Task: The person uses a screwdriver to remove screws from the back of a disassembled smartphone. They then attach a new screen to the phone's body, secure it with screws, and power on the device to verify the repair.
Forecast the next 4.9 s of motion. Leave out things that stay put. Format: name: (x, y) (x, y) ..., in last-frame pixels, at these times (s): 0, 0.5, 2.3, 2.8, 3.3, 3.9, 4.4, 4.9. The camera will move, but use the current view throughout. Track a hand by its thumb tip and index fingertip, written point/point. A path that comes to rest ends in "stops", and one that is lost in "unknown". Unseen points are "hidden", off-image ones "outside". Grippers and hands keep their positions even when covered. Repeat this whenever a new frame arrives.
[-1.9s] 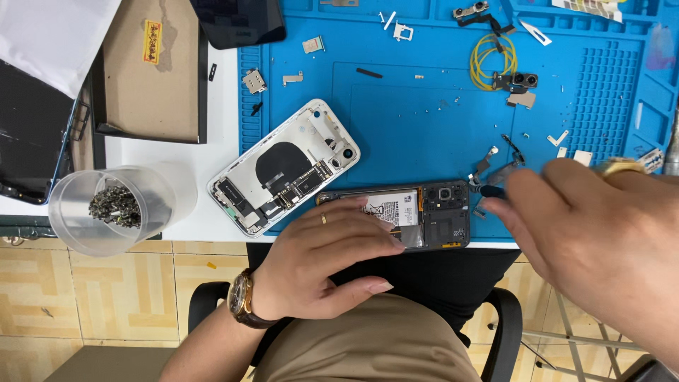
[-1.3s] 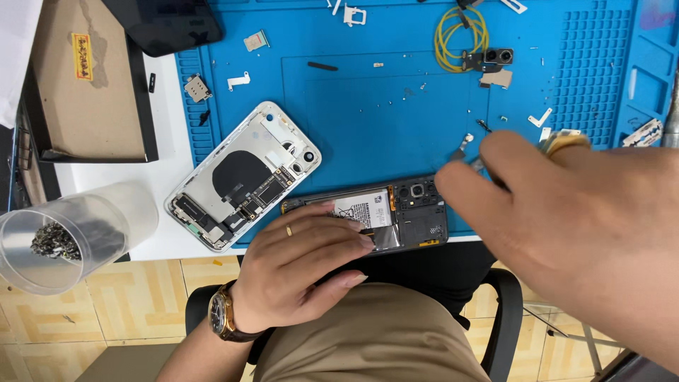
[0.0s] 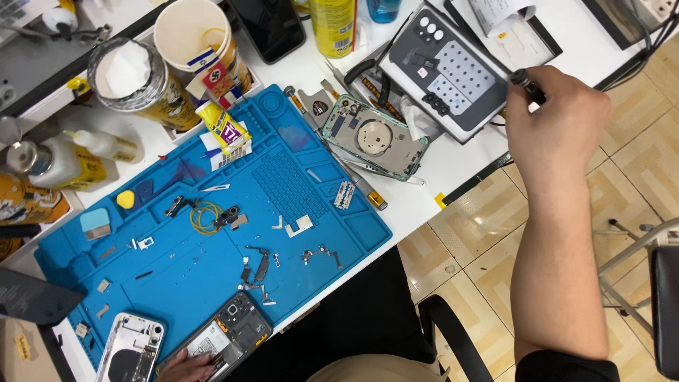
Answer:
black precision screwdriver: (528, 87) (443, 206) (411, 315) (405, 341) (400, 364) outside (343, 290) (305, 278)
shallow black tray with white inside: (446, 72) (334, 174) (240, 303) (251, 319) (268, 313) (217, 331) (83, 377) (127, 339)
grey phone back cover with white screw sheets: (446, 69) (328, 178) (303, 258) (300, 203) (300, 203) (300, 203) hidden hidden
black camera lens cover: (436, 104) (331, 222) (247, 349) (253, 372) (267, 363) (267, 381) (308, 285) (274, 293)
left hand: (195, 375)/(216, 364) outside/(169, 342) (226, 364)/(234, 323) outside/(242, 347) (275, 381)/(266, 359) outside/(205, 371) outside outside/(86, 346)
right hand: (520, 92)/(522, 91) (411, 179)/(414, 181) (380, 269)/(382, 263) unknown

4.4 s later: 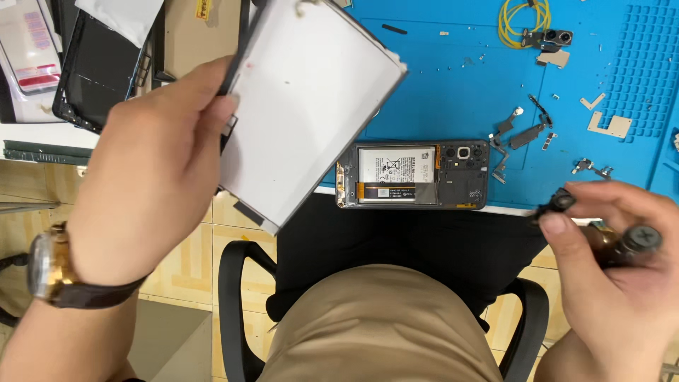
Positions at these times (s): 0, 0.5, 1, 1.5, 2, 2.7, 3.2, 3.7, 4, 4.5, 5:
black precision screwdriver: (623, 246) (582, 198) (543, 167) (569, 271) (484, 313) (550, 297) (596, 256) (515, 224) (507, 222) (505, 222) (476, 220)
shallow black tray with white inside: (302, 106) (328, 101) (308, 108) stops
black camera lens cover: (555, 204) (501, 180) (471, 155) (464, 230) (433, 251) (489, 220) (532, 188) (464, 170) (462, 170) (461, 170) (460, 165)
left hand: (211, 114)/(241, 90) (258, 108)/(286, 73) (345, 138)/(369, 108) (453, 243)/(463, 191) (431, 257)/(451, 244) (439, 237)/(431, 200) (464, 240)/(433, 168) (425, 211)/(417, 155) (432, 152)/(414, 152) (425, 200)/(413, 155) (426, 202)/(417, 150)
right hand: (553, 215)/(583, 195) (509, 185)/(530, 169) (475, 165)/(495, 150) (506, 253)/(485, 228) (441, 271)/(443, 258) (497, 250)/(506, 228) (542, 219)/(557, 194) (514, 187)/(483, 176) (526, 187)/(479, 177) (540, 187)/(476, 178) (482, 179)/(462, 167)

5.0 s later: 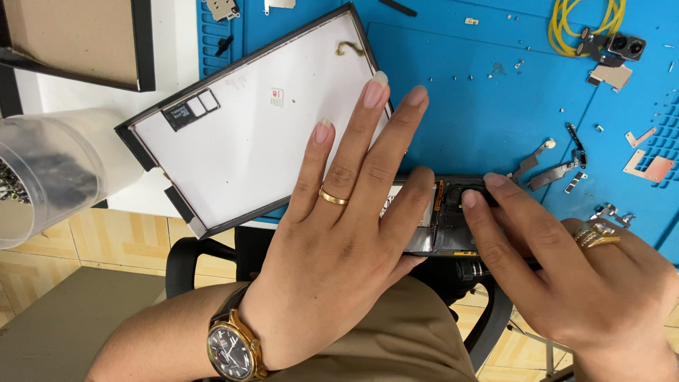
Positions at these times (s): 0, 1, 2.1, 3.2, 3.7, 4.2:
black precision screwdriver: (477, 271) (466, 288) (488, 288) (459, 293) (477, 289) hidden
left hand: (419, 240)/(416, 187) (416, 247)/(415, 188) (422, 255)/(417, 188) (426, 232)/(420, 189) (434, 209)/(425, 188) (428, 183)/(421, 181)
right hand: (489, 215)/(468, 202) (504, 256)/(465, 199) (498, 244)/(497, 205) (488, 256)/(472, 205) (512, 245)/(479, 217) unknown

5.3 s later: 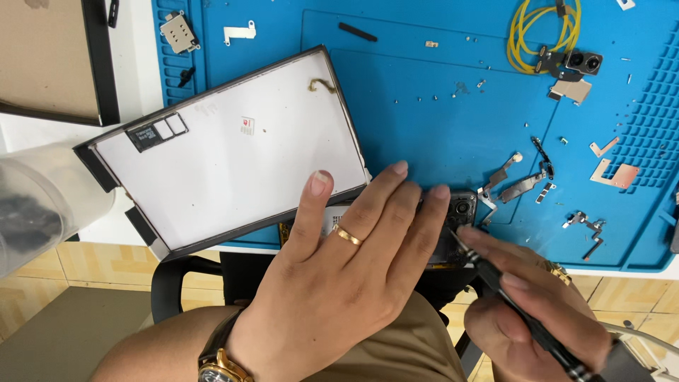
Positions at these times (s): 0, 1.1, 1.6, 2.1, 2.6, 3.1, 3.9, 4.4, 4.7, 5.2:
black Samsung smartphone with open back: (387, 228) (137, 358) (196, 363) (261, 357) (289, 295) (287, 314) (297, 285) (369, 256) (377, 255) (370, 262)
black precision screwdriver: (520, 310) outside (499, 372) (454, 345) (473, 374) (472, 358) (475, 341) (470, 313) (464, 305) (459, 304)
left hand: (423, 236)/(431, 198) (135, 256)/(204, 239) outside/(292, 291) outside/(354, 277) outside/(368, 223) outside/(406, 304) outside/(373, 224) (275, 340)/(375, 224) (276, 349)/(393, 215) outside/(402, 237)
right hand: (506, 295)/(510, 270) outside/(563, 342) outside/(456, 345) (432, 365)/(399, 354) outside (446, 381)/(425, 368) (436, 349)/(419, 347) (413, 322)/(423, 322) (409, 314)/(419, 313) (401, 312)/(415, 308)

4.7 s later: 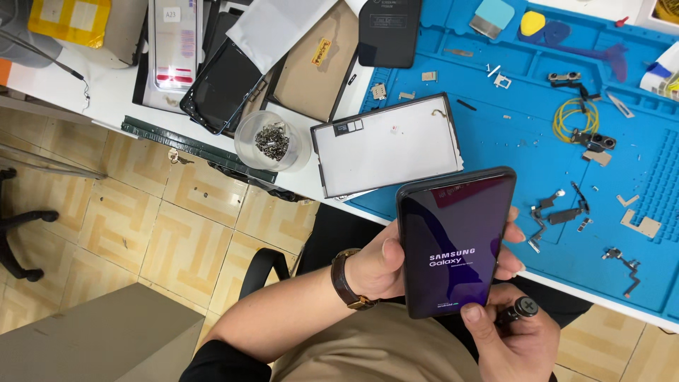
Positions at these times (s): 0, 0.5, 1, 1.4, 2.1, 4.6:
black Samsung smartphone with open back: (454, 242) (449, 244) (438, 243) (420, 227) (478, 288) (458, 228)
black precision screwdriver: (516, 312) (511, 314) (506, 332) (514, 354) (613, 354) outside
black camera lens cover: hidden hidden hidden hidden (526, 272) (509, 220)
left hand: (394, 252)/(471, 212) (385, 256)/(478, 218) (374, 243)/(444, 238) (361, 225)/(480, 190) (503, 338)/(519, 238) (425, 271)/(427, 271)
right hand: (468, 308)/(475, 320) (461, 309)/(471, 318) (461, 317)/(465, 315) (475, 334)/(470, 327) (560, 312)/(563, 308) outside

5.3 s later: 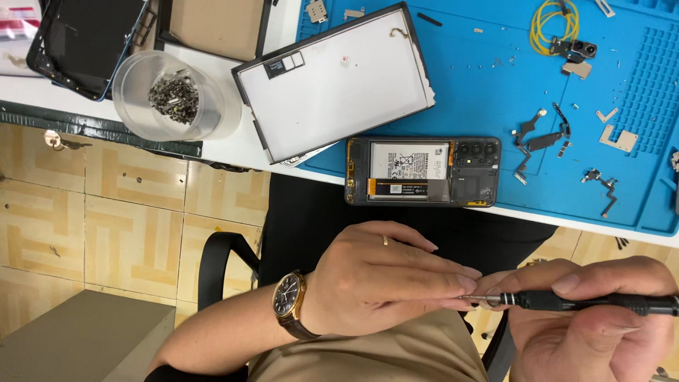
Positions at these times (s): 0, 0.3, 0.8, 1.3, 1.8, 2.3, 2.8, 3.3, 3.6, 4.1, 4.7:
black Samsung smartphone with open back: (422, 172) (422, 172) (422, 172) (421, 167) (400, 172) (408, 172) (422, 173) (414, 173) (404, 173) (412, 182) (412, 182)
black precision screwdriver: (573, 301) (526, 298) (447, 197) (428, 203) (364, 200) (379, 189) hidden hidden hidden outside outside
left hand: (453, 306)/(466, 292) (425, 305)/(437, 289) (365, 233)/(337, 187) (405, 215)/(355, 154) (375, 225)/(348, 153) (387, 214)/(349, 159) (384, 210)/(356, 156) (330, 158)/(297, 137) (332, 153)/(289, 129) (366, 232)/(349, 180) (380, 258)/(348, 249)
right hand: (628, 314)/(573, 285) (571, 303)/(533, 278) (421, 201)/(432, 183) (403, 203)/(413, 190) (369, 209)/(382, 195) (378, 216)/(422, 209) (390, 214)/(397, 202) (354, 185)/(351, 201) (292, 220)/(295, 140) outside outside

